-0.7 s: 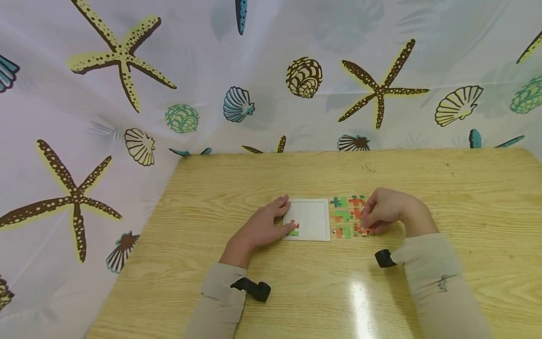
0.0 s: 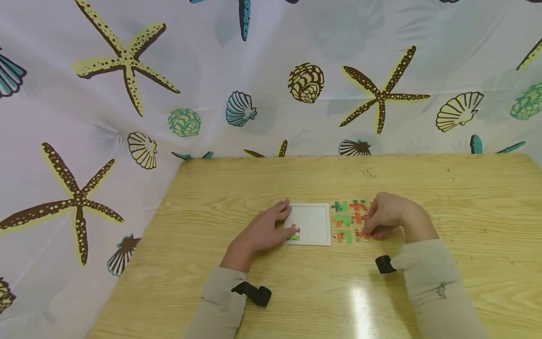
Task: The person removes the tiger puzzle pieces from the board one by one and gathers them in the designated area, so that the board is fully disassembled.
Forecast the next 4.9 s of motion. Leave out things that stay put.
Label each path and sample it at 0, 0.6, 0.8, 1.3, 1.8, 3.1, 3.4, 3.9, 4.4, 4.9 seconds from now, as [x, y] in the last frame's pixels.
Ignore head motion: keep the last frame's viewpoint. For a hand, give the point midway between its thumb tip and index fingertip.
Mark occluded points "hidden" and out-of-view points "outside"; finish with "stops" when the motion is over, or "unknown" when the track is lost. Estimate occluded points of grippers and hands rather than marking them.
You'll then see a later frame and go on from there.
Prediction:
right hand: [342, 225] [330, 212] [325, 209] [321, 209] [322, 205] [288, 218] [285, 220] [283, 220] [280, 221] [277, 225]

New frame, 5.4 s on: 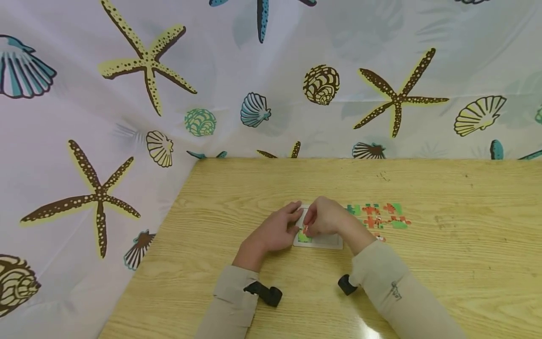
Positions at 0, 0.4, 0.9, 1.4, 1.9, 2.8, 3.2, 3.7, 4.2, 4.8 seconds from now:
green and orange puzzle piece: [305, 235] [305, 234] [310, 232] [320, 227] [327, 224] [349, 219] [356, 221] [369, 222] [380, 224] [393, 233]
right hand: [288, 224] [290, 221] [296, 220] [305, 216] [311, 216] [331, 210] [337, 211] [348, 213] [359, 215] [369, 222]

